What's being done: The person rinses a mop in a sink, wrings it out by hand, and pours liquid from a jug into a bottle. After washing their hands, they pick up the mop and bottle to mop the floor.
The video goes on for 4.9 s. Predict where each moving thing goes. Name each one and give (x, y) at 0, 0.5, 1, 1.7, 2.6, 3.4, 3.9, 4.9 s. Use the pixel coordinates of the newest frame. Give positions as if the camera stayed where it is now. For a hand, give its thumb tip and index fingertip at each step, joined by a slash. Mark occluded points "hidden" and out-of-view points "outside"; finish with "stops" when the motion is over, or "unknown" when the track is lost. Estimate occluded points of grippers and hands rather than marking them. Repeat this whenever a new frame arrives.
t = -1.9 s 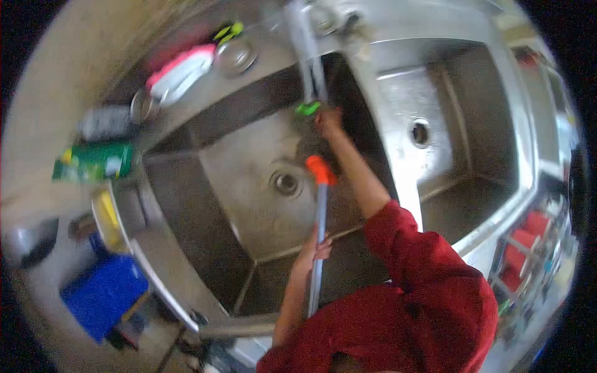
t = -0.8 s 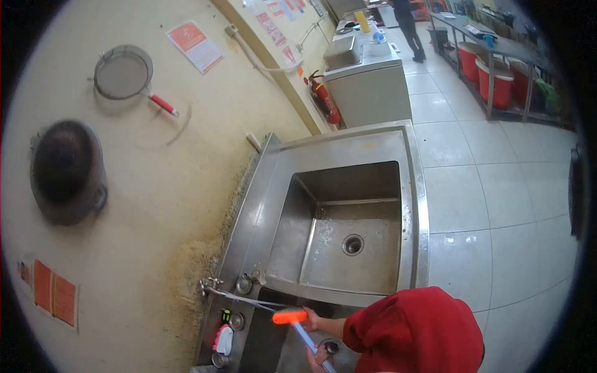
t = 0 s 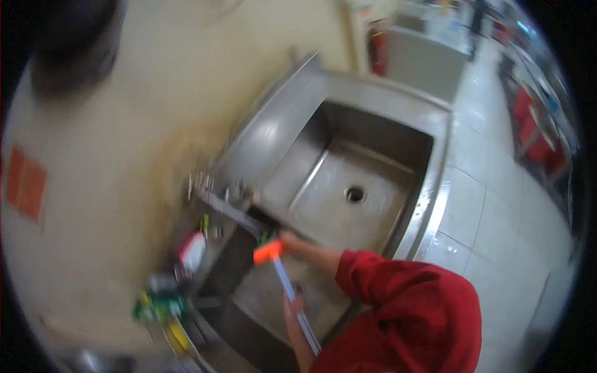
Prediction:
string mop with orange clamp and blue handle: (274, 258) (298, 267) (300, 268) (301, 270) (296, 267) (298, 272) (302, 273) (293, 279)
left hand: (288, 290)/(297, 289) (309, 295)/(312, 294) (309, 290)/(318, 291) (311, 292)/(312, 294) (298, 292)/(311, 293) (300, 298)/(315, 299) (302, 296)/(316, 299) (299, 313)/(303, 314)
right hand: (272, 239)/(270, 237) (276, 248)/(274, 234) (279, 249)/(281, 242) (279, 248)/(278, 244) (288, 251)/(283, 243) (281, 252)/(276, 236) (277, 254)/(276, 244) (275, 243)/(273, 240)

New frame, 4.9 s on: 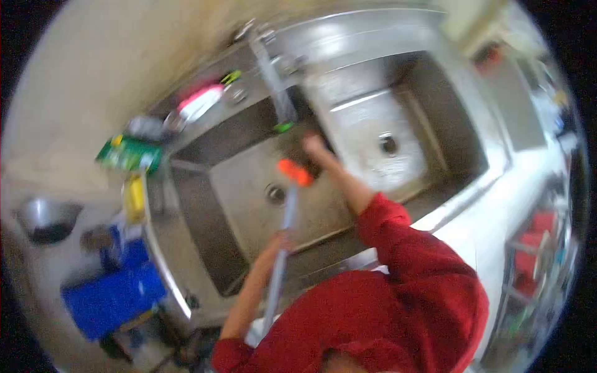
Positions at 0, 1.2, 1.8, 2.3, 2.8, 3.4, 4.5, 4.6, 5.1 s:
string mop with orange clamp and blue handle: (294, 185) (414, 355) (434, 348) outside outside hidden outside outside (280, 363)
left hand: (285, 227)/(288, 230) (397, 255)/(400, 241) outside unknown

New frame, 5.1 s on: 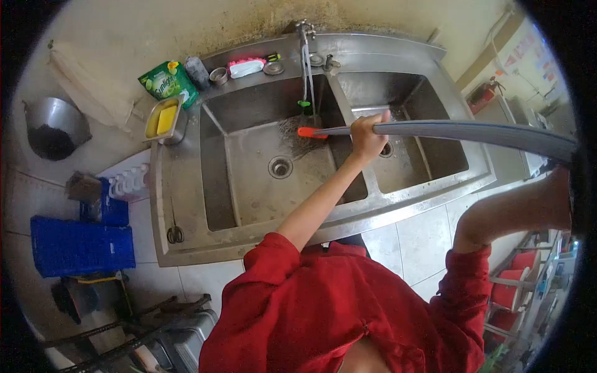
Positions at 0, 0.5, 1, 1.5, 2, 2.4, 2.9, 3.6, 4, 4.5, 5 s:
string mop with orange clamp and blue handle: (319, 132) (314, 108) (341, 57) (332, 77) (325, 52) (304, 89) (303, 123) (305, 122) (306, 127) (308, 136) (306, 75)
left hand: (389, 115)/(380, 127) (338, 81)/(336, 87) (348, 61)/(341, 77) (341, 58)/(335, 73) (273, 3)/(272, 24) (187, 51)/(198, 73) (211, 133)/(224, 145) (226, 127)/(233, 140) (225, 127)/(233, 142) (275, 138)/(276, 145) (246, 77)/(253, 87)

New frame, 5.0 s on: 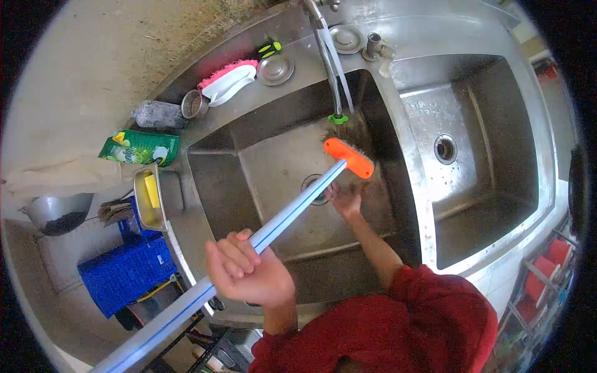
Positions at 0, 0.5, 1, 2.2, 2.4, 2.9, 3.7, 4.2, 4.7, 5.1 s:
string mop with orange clamp and blue handle: (342, 164) (348, 169) (348, 169) (356, 180) (362, 184) (344, 158) (348, 178) (351, 182) (354, 181) (346, 190)
left hand: (207, 245)/(231, 274) (251, 271)/(264, 287) (292, 252)/(295, 264) (325, 216)/(332, 226) (303, 195)/(311, 213) (281, 247)/(290, 262) (313, 242)/(318, 250) (320, 241)/(323, 252) (320, 240)/(323, 250) (264, 241)/(272, 255)
right hand: (352, 180)/(343, 179) (344, 127)/(352, 117) (338, 141)/(345, 126) (381, 183)/(383, 181) (362, 183)/(349, 180) (341, 123)/(350, 117) (334, 146)/(341, 128) (331, 138)/(334, 126) (342, 132)/(349, 133) (371, 183)/(368, 178)

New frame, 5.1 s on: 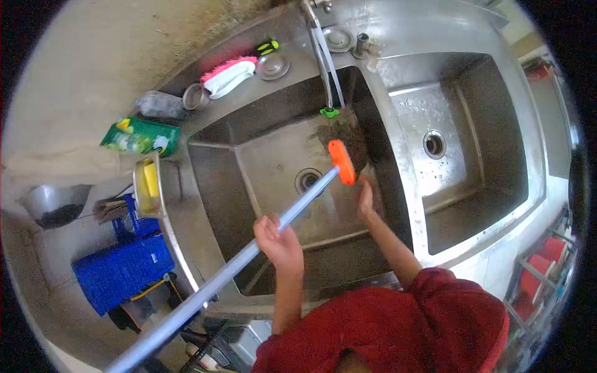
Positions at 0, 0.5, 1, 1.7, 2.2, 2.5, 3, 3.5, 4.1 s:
string mop with orange clamp and blue handle: (337, 170) (295, 247) (285, 275) (304, 264) (307, 255) (310, 251) (312, 248) stops
metal faucet handle: hidden outside outside outside outside outside outside (316, 5) outside
left hand: (260, 217)/(267, 231) (227, 331)/(233, 339) (251, 311)/(255, 312) (257, 300)/(261, 306) (266, 291)/(268, 298) (262, 287)/(264, 296) (267, 285)/(270, 288) (265, 286)/(266, 289) (280, 288)/(279, 288)
right hand: (362, 173)/(358, 170) (342, 55)/(346, 33) outside outside outside outside outside (322, 5)/outside outside

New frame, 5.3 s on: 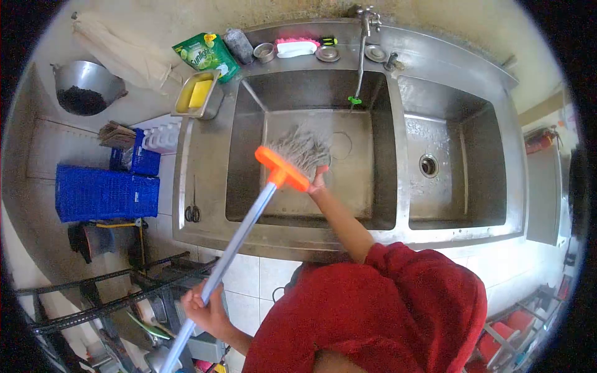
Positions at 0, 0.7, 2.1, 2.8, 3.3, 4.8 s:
string mop with orange clamp and blue handle: (276, 179) (286, 203) (309, 192) (307, 197) (323, 190) (307, 185)
left hand: (212, 285)/(201, 289) (271, 218)/(246, 204) (303, 158)/(320, 148) (301, 149)/(324, 153) (339, 157)/(344, 164) (309, 144)/(322, 151)
right hand: (322, 152)/(290, 145) (296, 168)/(286, 173) (333, 147)/(318, 154) (350, 170)/(325, 176) (333, 125)/(326, 131) (351, 126)/(328, 134)

